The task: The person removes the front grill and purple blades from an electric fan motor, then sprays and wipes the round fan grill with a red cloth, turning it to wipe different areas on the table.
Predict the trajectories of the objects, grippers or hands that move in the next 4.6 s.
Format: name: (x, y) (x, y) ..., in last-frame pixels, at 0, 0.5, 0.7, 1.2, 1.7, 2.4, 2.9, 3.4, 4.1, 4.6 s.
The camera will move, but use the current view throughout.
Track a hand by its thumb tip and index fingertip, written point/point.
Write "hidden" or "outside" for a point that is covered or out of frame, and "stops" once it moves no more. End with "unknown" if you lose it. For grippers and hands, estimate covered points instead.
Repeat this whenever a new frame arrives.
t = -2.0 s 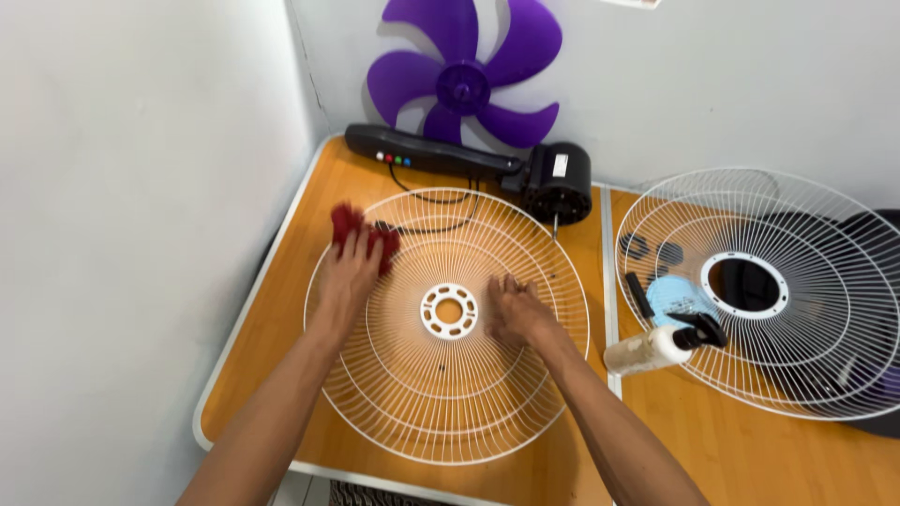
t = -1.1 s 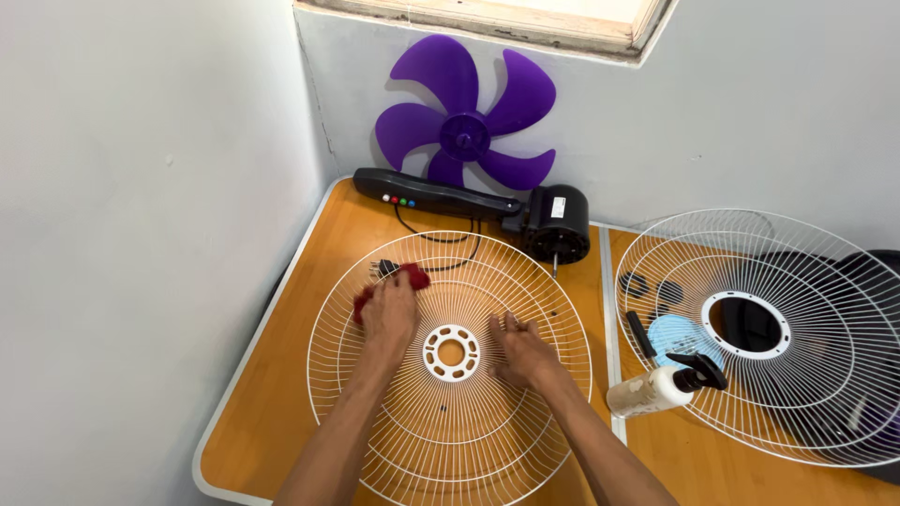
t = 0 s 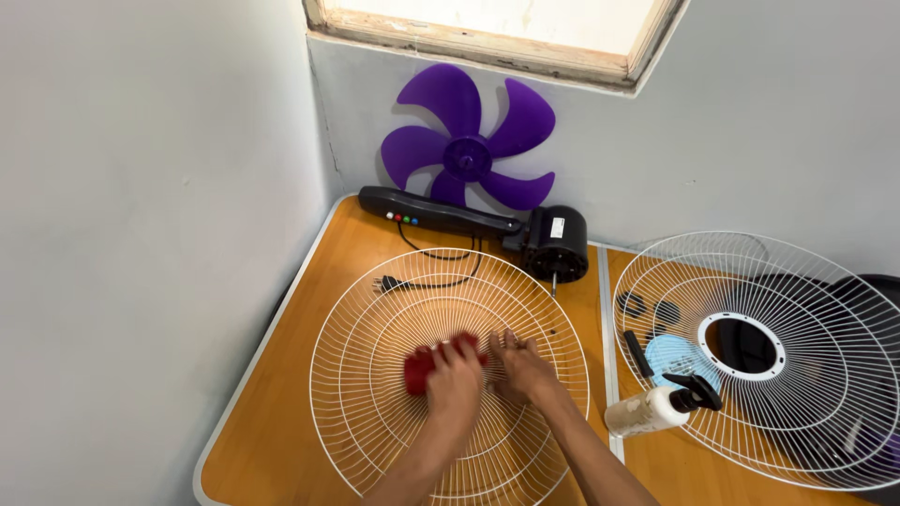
red cloth: (440, 361) (430, 391) (405, 347) (422, 366) (425, 366) (430, 344) (445, 311) (452, 272) (461, 275) (438, 274)
left hand: (455, 386)/(456, 336) (438, 413)/(446, 364) (419, 366)/(407, 325) (441, 384)/(435, 342) (464, 409)/(433, 356) (409, 383)/(443, 334) (435, 337)/(419, 302) (465, 294)/(443, 265) (439, 292)/(466, 281) (423, 298)/(445, 271)
right hand: (494, 392)/(493, 329) (493, 395)/(496, 332) (494, 394)/(498, 331) (491, 394)/(500, 330) (483, 337)/(470, 317) (493, 383)/(514, 371) (484, 392)/(491, 332) stops

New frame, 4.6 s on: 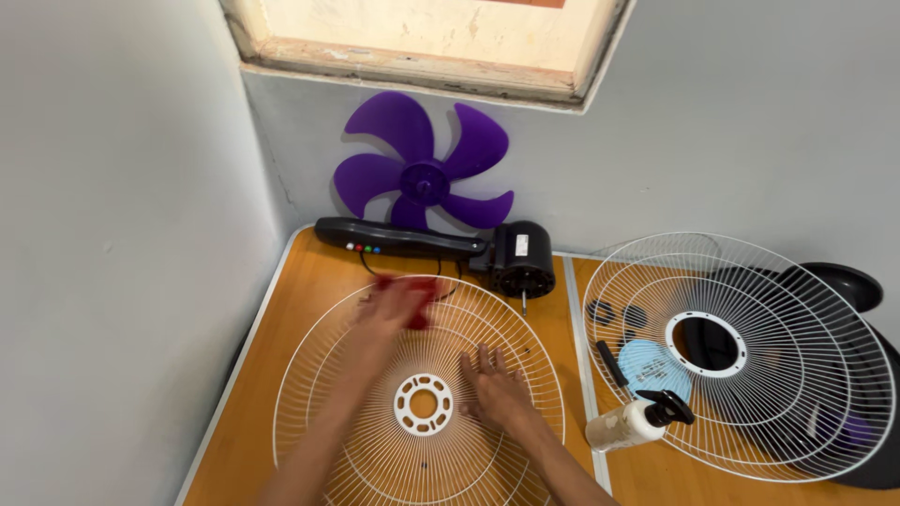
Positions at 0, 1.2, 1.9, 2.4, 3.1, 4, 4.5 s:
red cloth: (409, 298) (394, 326) (400, 353) (450, 346) (349, 408) (383, 362) (395, 425)
left hand: (396, 325)/(416, 295) (375, 347)/(391, 327) (400, 374)/(413, 357) (452, 364)/(472, 338) (361, 432)/(360, 397) (390, 389)/(386, 357) (433, 455)/(402, 412)
right hand: (462, 416)/(463, 354) (466, 414)/(469, 351) (465, 413)/(475, 350) (465, 410)/(483, 350) (465, 411)/(476, 350) (464, 409)/(476, 349) (465, 403)/(466, 348)

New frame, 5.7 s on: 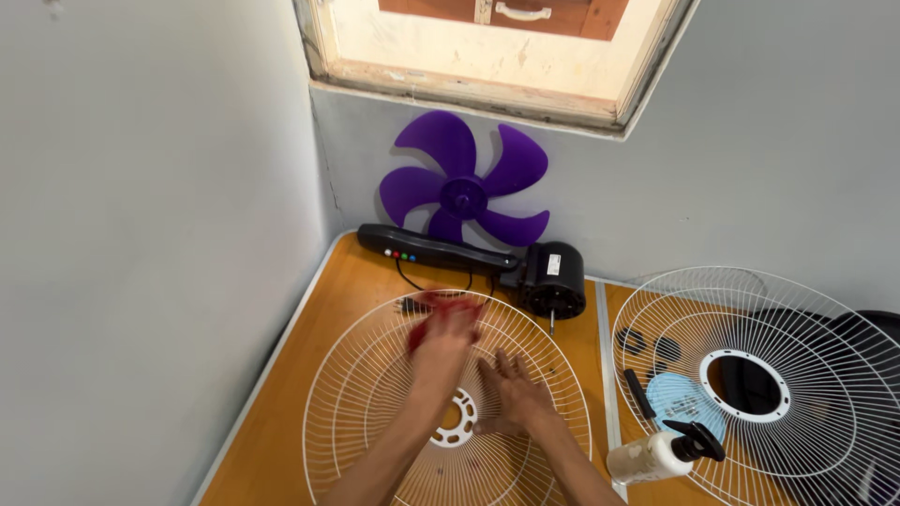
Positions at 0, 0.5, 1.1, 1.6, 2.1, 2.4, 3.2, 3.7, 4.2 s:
red cloth: (444, 318) (434, 299) (442, 320) (361, 376) (418, 333) (378, 414) (407, 438) (411, 404) (439, 362)
left hand: (452, 354)/(466, 324) (423, 325)/(439, 302) (451, 342)/(463, 319) (359, 412)/(369, 377) (411, 367)/(424, 337) (378, 446)/(391, 408) (412, 452)/(423, 435) (419, 431)/(427, 394) (444, 392)/(458, 354)
right hand: (477, 440)/(481, 358) (480, 436)/(487, 355) (478, 431)/(488, 350) (476, 428)/(490, 350) stops

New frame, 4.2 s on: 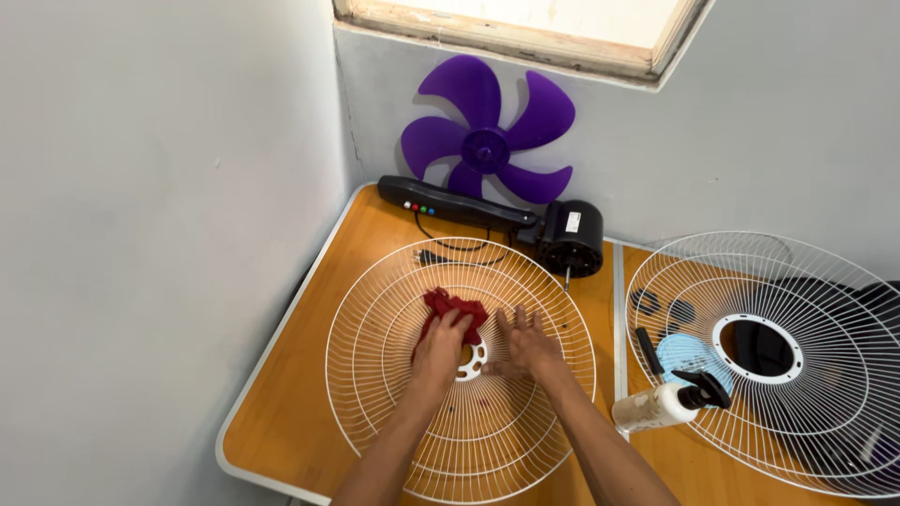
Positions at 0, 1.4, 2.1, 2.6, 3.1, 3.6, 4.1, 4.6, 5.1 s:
red cloth: (451, 316) (395, 229) (356, 234) (357, 250) stops
white wire fan grill with slotted hub: (460, 354) (459, 353) (454, 353) (454, 354) (440, 359) (449, 272) (458, 244) (447, 343) (452, 356)
left hand: (455, 346)/(469, 310) (404, 246)/(405, 225) (367, 251)/(354, 231) (333, 345)/(327, 346) (316, 357)/(314, 358) (296, 269)/(304, 268) (241, 266)/(284, 243) (319, 330)/(313, 320) (343, 350)/(326, 326)
right hand: (481, 376)/(499, 306) (480, 376)/(499, 307) (489, 357)/(511, 299) (575, 334)/(582, 329) (567, 338)/(570, 333) (598, 268)/(594, 260) (647, 273)/(617, 268) (564, 336)/(572, 312) (557, 351)/(569, 323)

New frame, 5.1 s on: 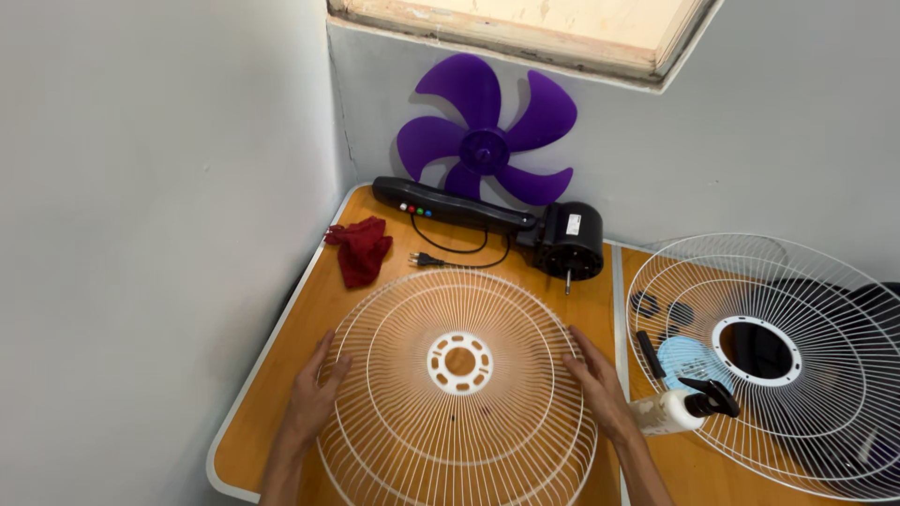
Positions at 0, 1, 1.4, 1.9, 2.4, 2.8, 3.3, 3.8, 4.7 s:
white wire fan grill with slotted hub: (458, 363) (458, 339) (468, 346) stops
white spray bottle with black trigger: (675, 412) (675, 412) (675, 412) (670, 404) (663, 395) (613, 327) (538, 404) (520, 391) (583, 465)
left hand: (348, 357)/(329, 333) (351, 320)/(340, 301) (565, 349)/(561, 319) (664, 444)/(654, 384) (673, 441)/(655, 379) (422, 354)/(420, 329) (353, 326)/(354, 311) (358, 293)/(366, 283) (449, 348)/(450, 339)
right hand: (564, 357)/(574, 329) (545, 324)/(565, 302) (628, 350)/(645, 318) (669, 391)/(672, 370) (670, 352)/(646, 344) (594, 240)/(581, 266) (479, 345)/(473, 343) (461, 338)/(452, 343) (514, 389)/(524, 420)

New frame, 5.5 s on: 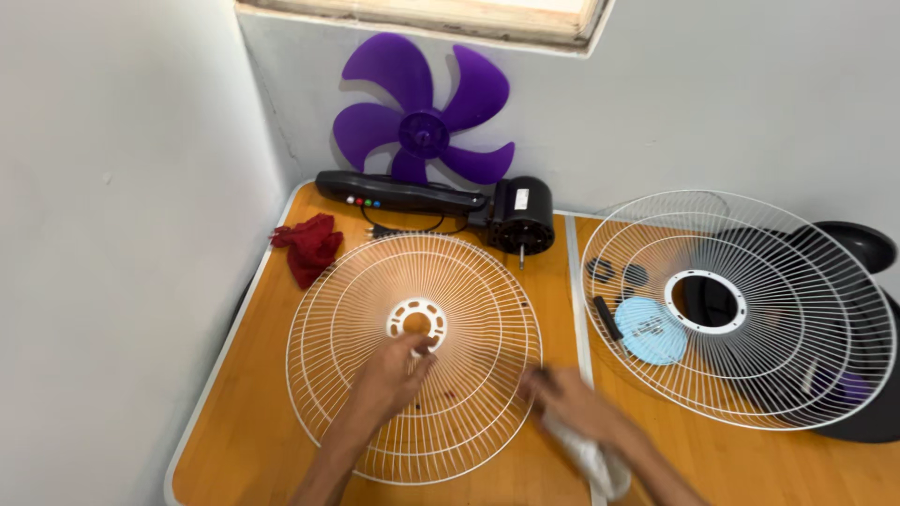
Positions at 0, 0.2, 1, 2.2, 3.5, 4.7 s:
red cloth: (309, 246) (309, 246) (309, 246) (309, 246) (301, 242) (479, 247)
white spray bottle with black trigger: (582, 443) (626, 349) (580, 359) (575, 303) (570, 270) (570, 270)
left hand: (428, 358)/(426, 341) (360, 286)/(354, 276) (410, 308)/(407, 291) (571, 330)/(567, 297) (354, 240)/(335, 225) (442, 299)/(413, 258)
right hand: (527, 377)/(526, 391) (604, 275)/(591, 300) (580, 305)/(566, 309) (578, 275)/(572, 267) (445, 215)/(447, 200) (481, 236)/(483, 217)

